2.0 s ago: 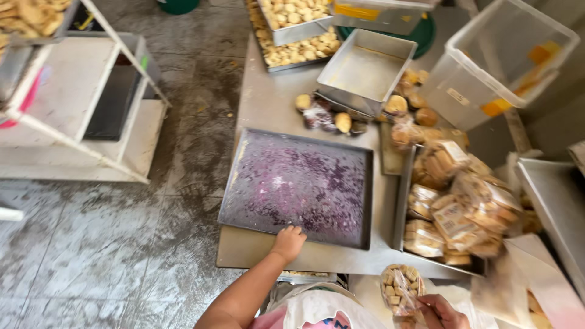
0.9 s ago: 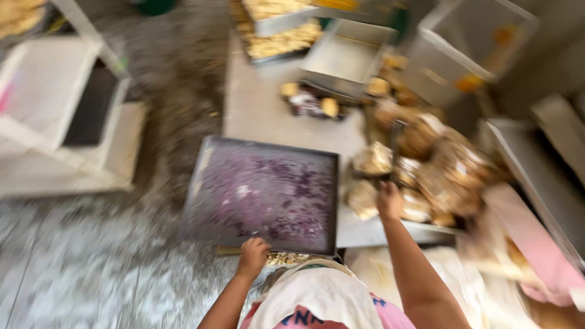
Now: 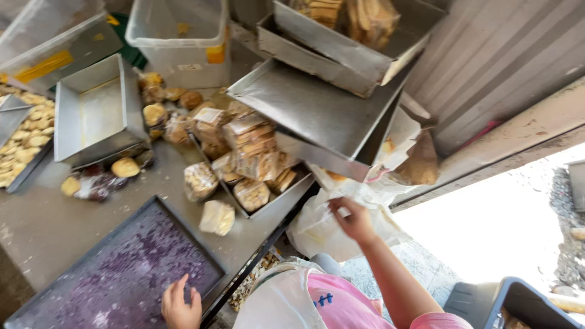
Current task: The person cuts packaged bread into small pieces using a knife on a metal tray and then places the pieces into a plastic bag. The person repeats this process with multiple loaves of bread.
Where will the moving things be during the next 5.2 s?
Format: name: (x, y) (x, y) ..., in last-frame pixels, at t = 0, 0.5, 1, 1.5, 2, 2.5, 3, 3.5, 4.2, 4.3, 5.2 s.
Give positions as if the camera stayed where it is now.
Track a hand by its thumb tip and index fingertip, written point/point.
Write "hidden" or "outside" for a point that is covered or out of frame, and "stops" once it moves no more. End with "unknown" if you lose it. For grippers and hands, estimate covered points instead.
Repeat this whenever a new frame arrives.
clear bag of pale bread sticks: (217, 218) (217, 218) (217, 218) (217, 218) (217, 218) (217, 218) (217, 218) (217, 218) (217, 218) (217, 218) (151, 272)
long bread knife with white handle: hidden hidden (402, 150) (480, 174) (488, 109) (488, 137) (489, 175) (495, 188) (488, 190) (479, 193) (199, 222)
shallow silver baking sheet: (315, 105) (317, 101) (328, 93) (343, 102) (340, 99) (347, 116) (350, 101) (338, 87) (341, 85) (334, 81) (334, 81)
left hand: (193, 287)/(185, 273) (354, 175)/(367, 158) (371, 172)/(371, 160) (371, 185)/(375, 171) (369, 183)/(373, 171) (394, 197)/(403, 179) (393, 182)/(397, 164) (376, 161)/(370, 135) (362, 172)/(353, 146) (330, 181)/(319, 160) (145, 270)/(141, 262)
right hand: (334, 211)/(332, 205) (376, 152)/(373, 146) (426, 177)/(427, 162) (534, 200)/(525, 191) (557, 205)/(552, 203) (560, 204)/(560, 208) (473, 204)/(474, 187) (467, 215)/(473, 207) (462, 214)/(465, 202) (457, 217)/(457, 205) (229, 271)/(238, 258)

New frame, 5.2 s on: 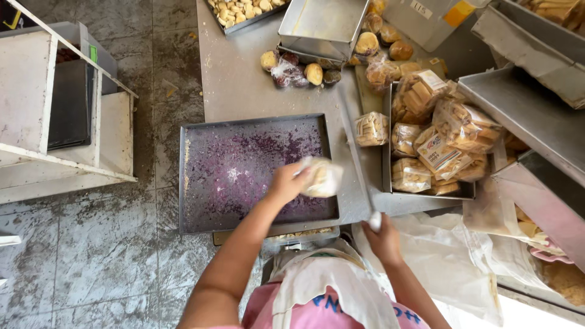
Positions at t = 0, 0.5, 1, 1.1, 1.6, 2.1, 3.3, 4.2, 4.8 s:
clear bag of pale bread sticks: (320, 178) (246, 211) (288, 159) (292, 153) (310, 153) (302, 157) (284, 160) (300, 163) (310, 155)
long bread knife with white handle: (358, 164) (327, 136) (302, 143) (294, 146) (289, 137) (292, 137) (306, 139) stops
left hand: (310, 172)/(306, 163) (234, 208)/(237, 207) (274, 151)/(276, 158) (280, 144)/(283, 152) (296, 148)/(301, 153) (295, 150)/(300, 156) (282, 152)/(279, 149) (274, 139)/(281, 144) (278, 148)/(280, 147)
right hand: (362, 222)/(373, 217) (344, 190)/(356, 180) (334, 205)/(342, 191) (329, 209)/(335, 197) (320, 199)/(329, 196) (314, 191)/(322, 194) (304, 172)/(311, 176) (310, 180)/(310, 187) (329, 152)/(329, 135)

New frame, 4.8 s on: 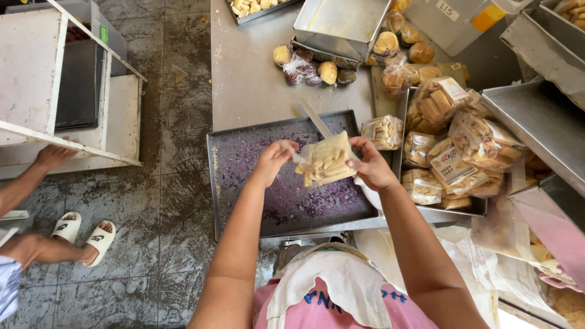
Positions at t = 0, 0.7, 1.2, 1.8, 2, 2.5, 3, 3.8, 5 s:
clear bag of pale bread sticks: (326, 160) (315, 165) (318, 169) (329, 166) (328, 177) (311, 169) (313, 176) (307, 149) (463, 268)
pile of toasted bread pieces: hidden (303, 206) (303, 206) (303, 206) (303, 206) (303, 206) (303, 206) (303, 206) (333, 174)
left hand: (292, 150)/(295, 149) (286, 172)/(286, 169) (308, 186)/(299, 167) (319, 178)/(322, 174) (314, 172)/(318, 170) (283, 148)/(284, 148) (292, 163)/(295, 162) (279, 159)/(282, 155) (344, 198)/(350, 176)
right hand: (347, 160)/(347, 140) (335, 174)/(337, 165) (321, 178)/(333, 155) (332, 186)/(336, 182) (327, 188)/(330, 189) (332, 188)/(337, 191) (338, 165)/(332, 166) (333, 165)/(333, 164) (468, 293)/(468, 292)

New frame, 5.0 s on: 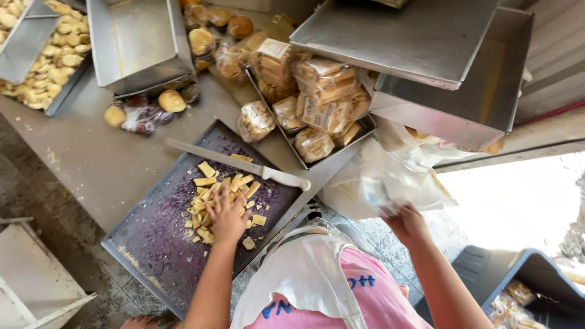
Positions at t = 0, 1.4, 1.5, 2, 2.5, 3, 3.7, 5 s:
clear bag of bread sticks: (256, 121) (256, 121) (256, 121) (244, 126) (204, 139) (195, 175) (211, 185) (227, 232)
long bread knife with white handle: (239, 164) (239, 164) (239, 164) (229, 170) (320, 197) (227, 178) (222, 179) (245, 129)
pile of toasted bread pieces: (222, 203) (207, 212) (205, 218) stops
left hand: (251, 211)/(243, 189) (217, 193)/(201, 181) (234, 166)/(221, 151) (255, 126)/(256, 128) (191, 147)/(194, 149) (185, 187)/(191, 194) (208, 199)/(213, 203) (215, 240)/(212, 243)
right hand: (399, 204)/(399, 203) (372, 177)/(371, 177) (346, 193)/(346, 190) (281, 192)/(273, 177) (361, 245)/(355, 223) (276, 229)/(273, 206) (261, 230)/(260, 208) (218, 216)/(215, 206)

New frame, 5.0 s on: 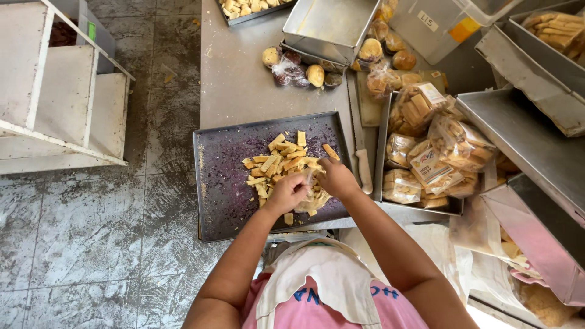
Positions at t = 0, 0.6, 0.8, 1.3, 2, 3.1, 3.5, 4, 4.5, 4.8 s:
purple-stained dark baking tray: (272, 175) (272, 175) (272, 175) (272, 175) (272, 175) (266, 164) (271, 152) (278, 150) (277, 167) (281, 169)
clear bag of bread sticks: (311, 190) (303, 189) (295, 180) (297, 168) (306, 168) (401, 178) (485, 291) hidden hidden hidden
pile of toasted bread pieces: (282, 169) (282, 169) (282, 169) (282, 169) (282, 169) (288, 147) (293, 141) (300, 162) stops
left hand: (307, 188)/(303, 189) (293, 177)/(293, 175) (279, 155)/(280, 157) (270, 138)/(272, 139) (310, 138)/(304, 151) (310, 170)/(305, 143) (301, 173)/(296, 150) (332, 178)/(315, 165) (336, 211)/(335, 210) (354, 207)/(351, 206)
right hand: (319, 173)/(321, 164) (316, 184)/(323, 187) (308, 198)/(315, 202) (323, 183)/(320, 187) (323, 156)/(323, 154) (438, 206)/(444, 206) (508, 313)/(512, 306) (484, 279)/(486, 274) (442, 260)/(440, 255) (436, 241)/(434, 243)

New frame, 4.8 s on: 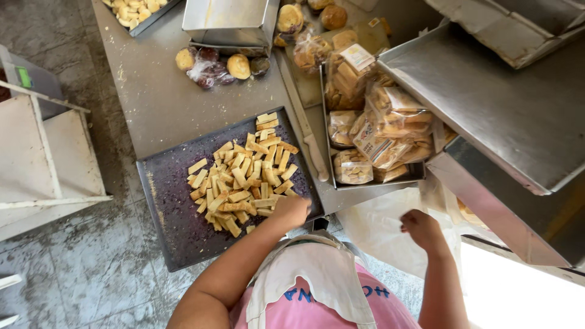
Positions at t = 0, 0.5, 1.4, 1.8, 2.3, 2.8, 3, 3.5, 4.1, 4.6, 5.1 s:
clear bag of golden bread sticks: (399, 110) (400, 104) (223, 178) (218, 182) (208, 152) (222, 138) (207, 148) (217, 184) (215, 189) (230, 189) (235, 180)
long bread knife with white handle: (303, 117) (303, 117) (298, 110) (274, 153) (221, 193) (217, 162) (263, 141) (270, 138) stops
left hand: (308, 208)/(306, 207) (367, 112)/(375, 97) (212, 177)/(210, 174) (203, 176)/(203, 178) (175, 152)/(186, 155) (191, 136)/(203, 142) (183, 146)/(191, 146) (203, 186)/(207, 184) (188, 179)/(191, 186) (200, 164)/(201, 174) (202, 159)/(201, 172)
right hand: (405, 219)/(404, 220) (390, 183)/(400, 169) (312, 150)/(313, 129) (287, 195)/(293, 190) (271, 252)/(277, 233) (264, 221)/(267, 212) (297, 206)/(304, 191) (224, 196)/(226, 168) (215, 193)/(224, 194) (224, 199)/(234, 205) (237, 193)/(249, 194)

